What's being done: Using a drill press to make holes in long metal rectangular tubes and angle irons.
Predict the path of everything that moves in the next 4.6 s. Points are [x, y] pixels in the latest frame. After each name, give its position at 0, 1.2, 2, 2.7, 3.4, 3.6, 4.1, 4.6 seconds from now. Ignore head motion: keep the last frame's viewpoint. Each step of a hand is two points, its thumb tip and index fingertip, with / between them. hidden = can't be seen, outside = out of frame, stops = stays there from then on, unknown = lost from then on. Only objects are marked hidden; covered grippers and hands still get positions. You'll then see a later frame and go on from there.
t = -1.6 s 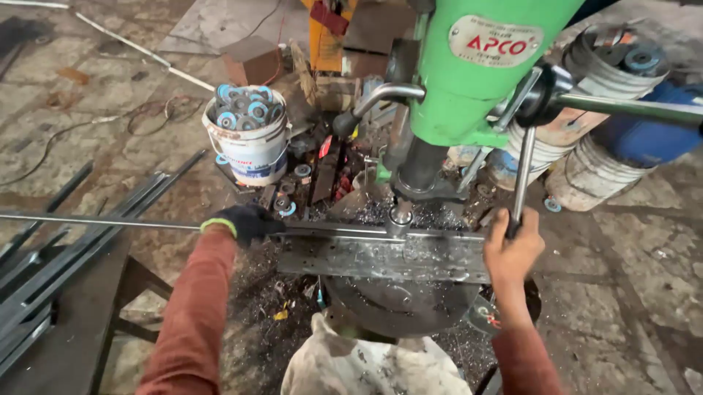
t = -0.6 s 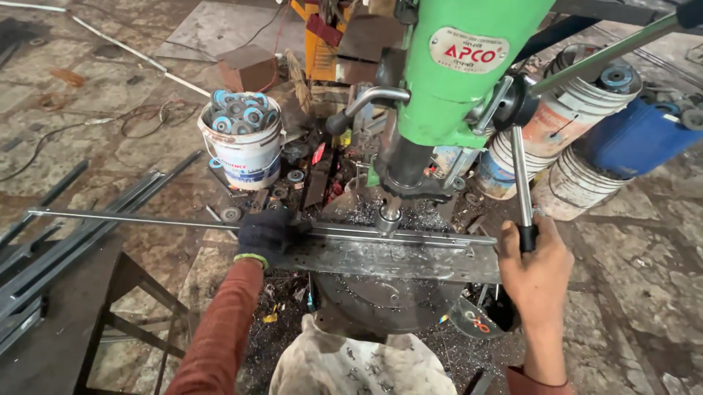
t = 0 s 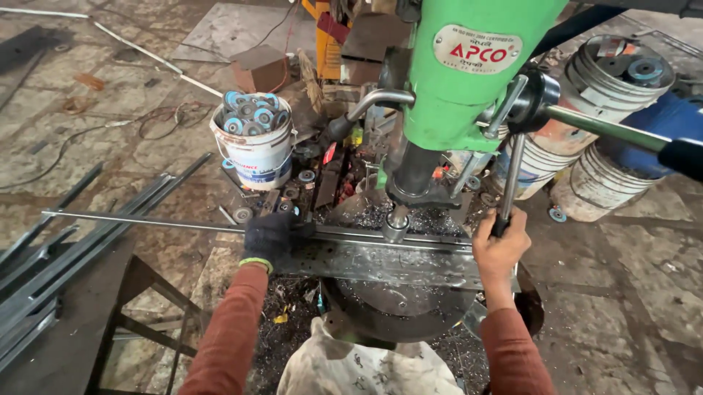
long thin metal tube: [261, 230] [317, 235] [322, 234] [393, 246] [408, 249] stops
left hand: [292, 227]/[295, 221] [284, 234]/[287, 214] [271, 232]/[279, 215] [309, 244]/[292, 203] [282, 242]/[275, 213] [280, 229]/[289, 213] [289, 231]/[292, 212] [283, 231]/[289, 211]
right hand: [493, 210]/[501, 214] [510, 227]/[529, 234] [499, 221]/[513, 222] [521, 231]/[544, 240] [522, 230]/[543, 233] [520, 230]/[540, 235] [520, 231]/[540, 235] [502, 225]/[514, 225]

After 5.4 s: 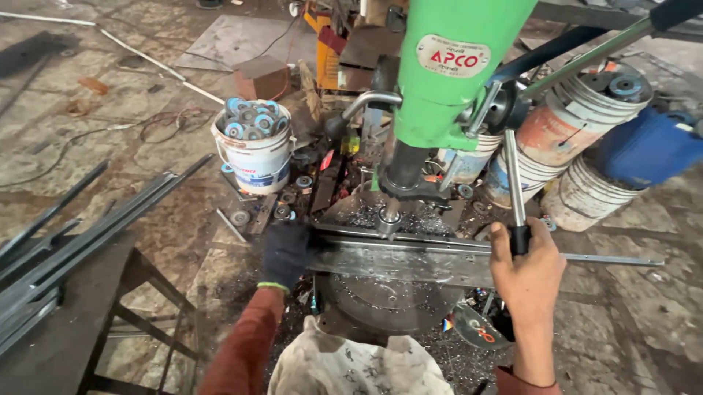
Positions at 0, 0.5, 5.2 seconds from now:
right hand: [495, 225]/[517, 230] [493, 224]/[514, 229] [498, 211]/[519, 214]

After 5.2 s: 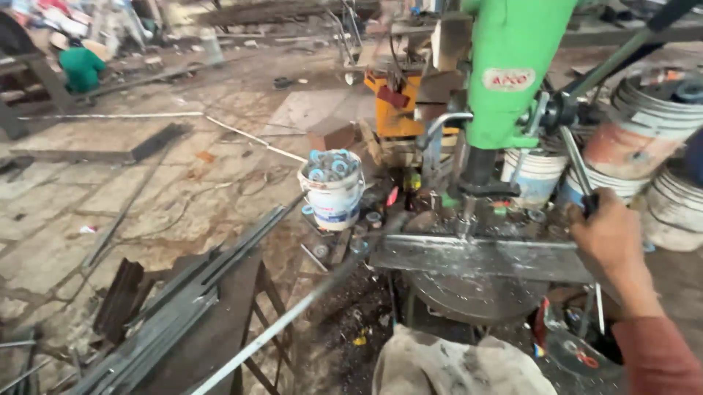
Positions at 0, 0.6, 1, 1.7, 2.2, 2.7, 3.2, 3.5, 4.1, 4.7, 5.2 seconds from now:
long thin metal tube: hidden [287, 289] [315, 287] [313, 296] [298, 282] [294, 251] [292, 247] [291, 248] [292, 277] [303, 281] [294, 248]
drill press feed handle with black grips: [564, 124] [562, 134] [582, 134] [575, 137] [575, 133] [568, 134] [572, 139] [562, 137] stops
right hand: [569, 202]/[592, 204] [573, 222]/[597, 225] [596, 239]/[613, 250] [580, 227]/[606, 230] [580, 226]/[605, 226] [582, 220]/[592, 226] [552, 220]/[559, 222] [561, 225]/[572, 224] [580, 221]/[594, 223] [585, 224]/[601, 227] [577, 224]/[595, 231]

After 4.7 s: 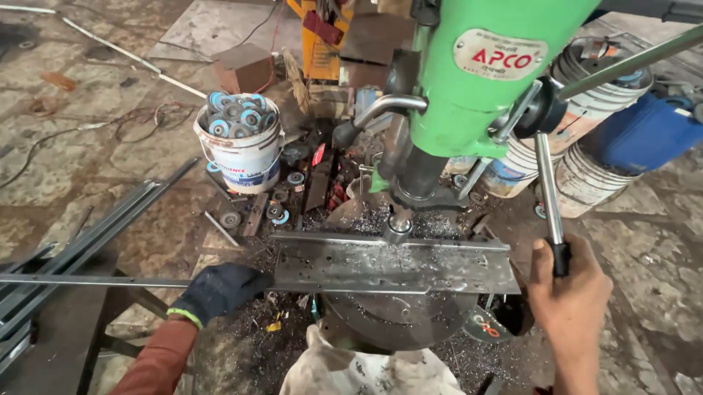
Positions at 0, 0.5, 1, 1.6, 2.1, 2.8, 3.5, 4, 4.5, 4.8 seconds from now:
long thin metal tube: [198, 284] [188, 237] [189, 237] [170, 237] [191, 254] [242, 242] [247, 235] [264, 233] [307, 245] [307, 249]
drill press feed handle with black grips: [542, 124] [537, 124] [536, 124] [530, 128] [539, 126] [540, 126] [528, 117] [527, 116] [544, 121] [545, 122]
left hand: [267, 279]/[259, 281] [262, 239]/[260, 235] [260, 236]/[257, 234] [264, 237]/[254, 235] [286, 248]/[266, 218] [287, 240]/[272, 237] [285, 237]/[268, 234] [275, 233]/[263, 228] [296, 238]/[284, 205] [301, 257]/[281, 219]
right hand: [541, 241]/[557, 242] [532, 240]/[548, 246] [503, 221]/[510, 225] [484, 205]/[495, 207] [532, 241]/[548, 247] [533, 241]/[547, 240] [491, 197]/[487, 197] [506, 213]/[515, 220] [528, 231]/[545, 245] [529, 234]/[548, 250]

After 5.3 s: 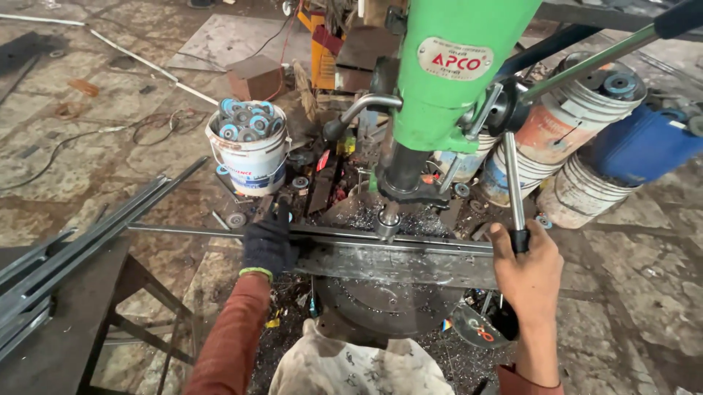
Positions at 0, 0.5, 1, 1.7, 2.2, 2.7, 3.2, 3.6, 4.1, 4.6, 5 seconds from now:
long thin metal tube: [324, 240] [322, 236] [319, 239] [338, 237] [354, 256] [400, 246] [404, 245] stops
left hand: [299, 245]/[279, 198] [287, 235]/[280, 215] [288, 239]/[278, 228] [283, 238]/[279, 220] [241, 254]/[224, 251] [298, 242]/[270, 204] [296, 245]/[276, 228] [295, 243]/[275, 217] [280, 237]/[279, 225] [278, 234]/[274, 222] [268, 231]/[262, 227]
right hand: [496, 224]/[515, 239] [496, 224]/[516, 237] [487, 227]/[498, 243] [474, 203]/[481, 207] [499, 226]/[518, 228] [506, 229]/[522, 230] [504, 225]/[521, 234] [502, 227]/[520, 235] [490, 220]/[502, 226] [471, 188]/[480, 194] [494, 226]/[510, 224]

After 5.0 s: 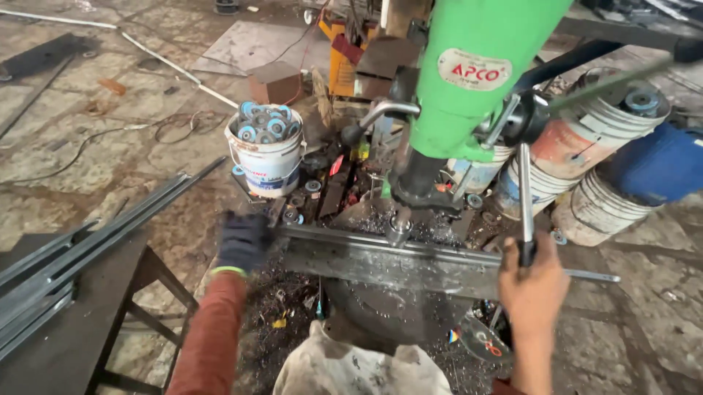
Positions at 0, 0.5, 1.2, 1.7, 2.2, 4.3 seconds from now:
long thin metal tube: [417, 252] [457, 271] [478, 257] [488, 262] [484, 258] hidden
left hand: [280, 232]/[274, 227] [321, 277]/[321, 266] [342, 246]/[333, 237] [341, 244]/[338, 237] [342, 242]/[347, 236] outside
right hand: [507, 238]/[523, 237] [520, 240]/[538, 239] [517, 239]/[535, 241] [517, 239]/[534, 244] [487, 210]/[495, 215] [517, 223]/[529, 230]

